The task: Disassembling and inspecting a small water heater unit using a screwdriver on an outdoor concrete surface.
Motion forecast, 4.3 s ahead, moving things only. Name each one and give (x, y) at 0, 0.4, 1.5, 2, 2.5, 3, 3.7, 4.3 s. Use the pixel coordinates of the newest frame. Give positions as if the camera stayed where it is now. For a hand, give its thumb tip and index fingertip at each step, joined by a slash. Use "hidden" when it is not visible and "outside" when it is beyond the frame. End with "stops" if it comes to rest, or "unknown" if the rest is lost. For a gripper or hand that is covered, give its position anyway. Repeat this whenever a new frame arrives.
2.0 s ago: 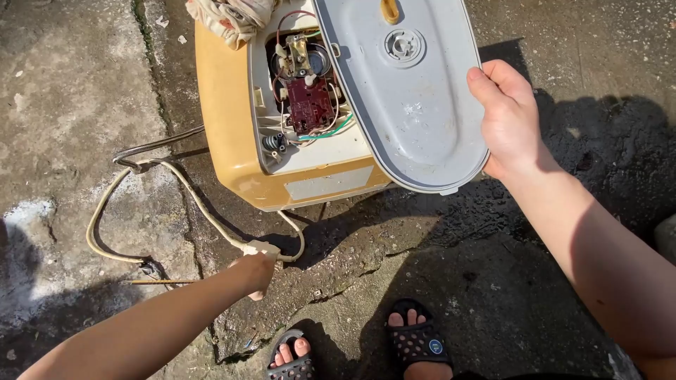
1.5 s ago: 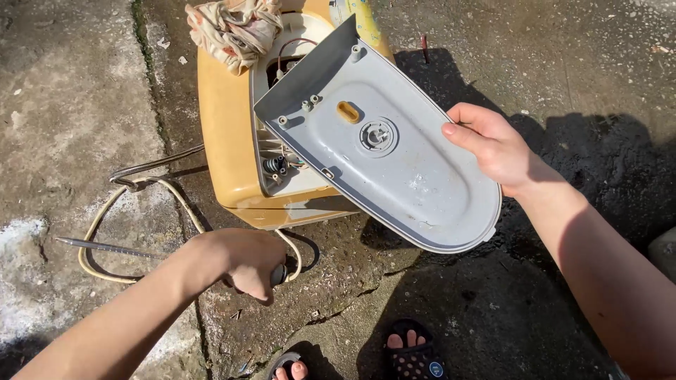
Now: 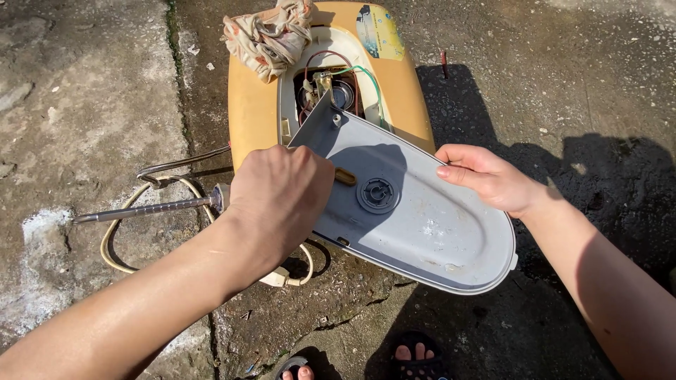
tan and grey plastic heater cover: (399, 206) (405, 200) (376, 178) (327, 175) (341, 138) (376, 87) (391, 18) outside
screwdriver with grey and blue handle: (211, 199) (176, 164) (205, 116) (138, 106) (42, 161) (251, 306) (178, 89) (72, 210)
crumpled beige patterned rag: (268, 38) (268, 38) (268, 38) (268, 38) (268, 38) (268, 38) (292, 22) (167, 230)
left hand: (296, 195)/(284, 190) (286, 166)/(278, 162) (286, 127)/(272, 140) (230, 125)/(217, 139) (223, 187)/(213, 183) (244, 323)/(244, 300) (316, 43)/(273, 3) (182, 220)/(170, 216)
right hand: (439, 167)/(435, 176) (449, 163)/(446, 173) (422, 141)/(419, 150) (374, 136)/(374, 143) (403, 136)/(391, 99) (415, 99)/(407, 82) (411, 62)/(410, 40) (421, 60)/(435, 8)

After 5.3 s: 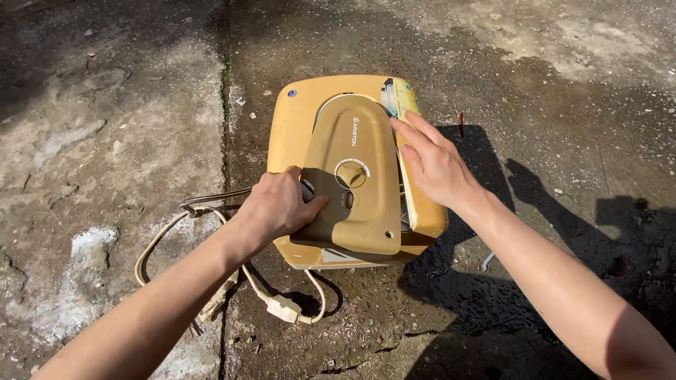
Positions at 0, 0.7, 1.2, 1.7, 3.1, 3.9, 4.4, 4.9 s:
tan and grey plastic heater cover: (351, 174) (362, 171) (356, 164) (357, 165) (358, 165) (357, 165) (364, 165) (360, 172)
screwdriver with grey and blue handle: (248, 191) (319, 142) (323, 127) (241, 146) (326, 117) (331, 112) (327, 97) (231, 173)
left hand: (322, 199)/(296, 177) (344, 159)/(325, 123) (349, 143)/(332, 112) (355, 139)/(338, 99) (355, 142)/(336, 98) (349, 133)/(335, 107) (346, 115)/(338, 101) (355, 202)/(339, 128)
right hand: (406, 145)/(391, 121) (364, 246)/(355, 208) (357, 238)/(346, 205) (358, 242)/(342, 200) (360, 236)/(327, 199) (355, 206)/(364, 169) (349, 104)/(352, 80) (339, 101)/(344, 72)

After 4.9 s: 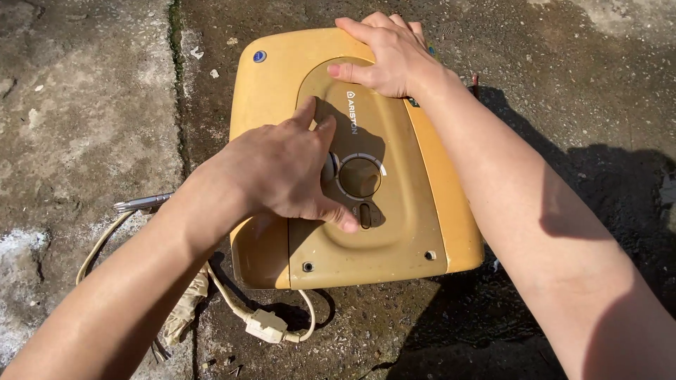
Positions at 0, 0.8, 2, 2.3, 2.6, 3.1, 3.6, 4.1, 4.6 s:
screwdriver with grey and blue handle: (167, 198) (178, 249) outside (107, 376) (142, 264) (129, 263) (212, 263) (265, 334) (291, 356)
left hand: (358, 234)/(331, 114) (354, 312)/(325, 214) (231, 370)/(229, 374) (262, 339)/(258, 338) (309, 277)/(292, 269) (311, 278)/(309, 275) (316, 186)/(294, 174) (232, 181)/(238, 206) (315, 210)/(295, 225)
right hand: (331, 69)/(337, 21) (357, 311)/(345, 184) (353, 284)/(337, 248) (356, 281)/(346, 254) (347, 280)/(357, 258) (338, 279)/(361, 264) (334, 280)/(345, 254) (334, 276)/(333, 256) (329, 280)/(338, 263)

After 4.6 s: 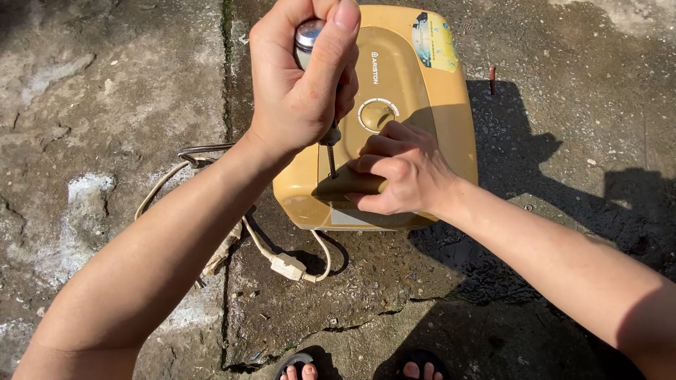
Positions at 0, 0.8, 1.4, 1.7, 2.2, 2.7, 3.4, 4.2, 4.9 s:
screwdriver with grey and blue handle: (327, 129) (316, 106) (332, 126) (325, 120) (338, 109) (333, 120) (349, 79) (334, 130) (304, 129)
left hand: (350, 9)/(336, 48) (314, 1)/(318, 59) (359, 75)/(369, 42) (318, 46)/(344, 66) (316, 21)/(370, 43) (338, 51)/(376, 77) (422, 92)/(389, 76) (360, 79)/(363, 74) (357, 120)/(329, 123)
right hand: (346, 185)/(354, 169) (348, 185)/(360, 165) (350, 186)/(358, 168) (350, 187)/(356, 169) (325, 154)/(342, 137) (352, 180)/(384, 139) (322, 168)/(358, 169) (348, 199)/(345, 164) (374, 202)/(339, 155)

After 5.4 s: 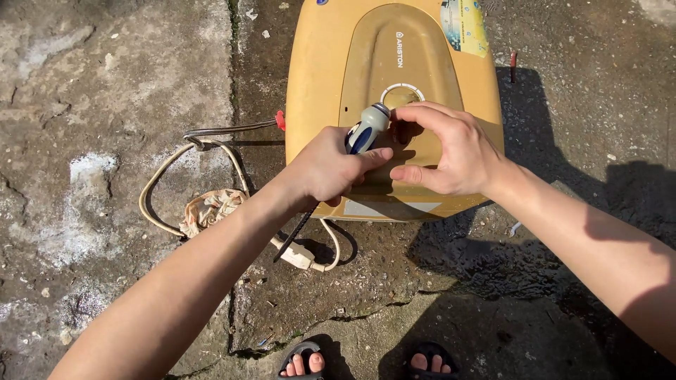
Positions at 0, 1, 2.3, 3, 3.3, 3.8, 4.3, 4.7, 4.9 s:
screwdriver with grey and blue handle: (349, 153) (352, 142) (340, 192) (294, 85) (324, 83) (352, 86) (357, 100) (376, 112) (394, 117)
left hand: (387, 149)/(370, 157) (368, 179)/(362, 132) (338, 183)/(352, 154) (335, 20)/(303, 60) outside/(315, 22) (397, 20)/(382, 26) (400, 100)/(374, 119) (405, 144)/(379, 134) (419, 154)/(418, 114)
right hand: (393, 176)/(393, 119) (384, 199)/(384, 146) (400, 193)/(411, 156) (391, 194)/(414, 166) (393, 188)/(422, 168) (399, 186)/(415, 165) (392, 189)/(404, 149) (430, 135)/(423, 1) (369, 96)/(312, 38)

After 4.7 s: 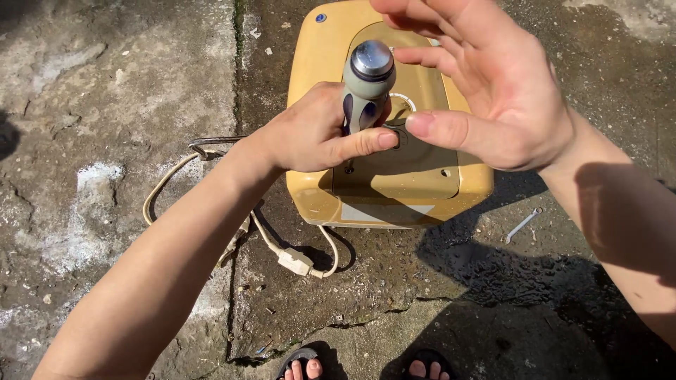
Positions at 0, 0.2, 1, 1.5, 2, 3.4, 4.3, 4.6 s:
screwdriver with grey and blue handle: (361, 111) (376, 113) (369, 138) (370, 129) (366, 132) (347, 112) (373, 102) (363, 94)
left hand: (387, 139)/(366, 132) (401, 148)/(402, 115) (333, 157)/(347, 156) (348, 168)/(361, 158) (343, 172)/(358, 168) (401, 74)/outside (422, 45)/(425, 25) (391, 30)/(410, 5)
right hand: (407, 127)/(395, 11) (350, 90)/(299, 40) (381, 158)/(340, 88) (356, 155)/(381, 78) (343, 147)/(358, 89) (344, 130)/(350, 76) (332, 129)/(355, 73) (355, 114)/(358, 72)

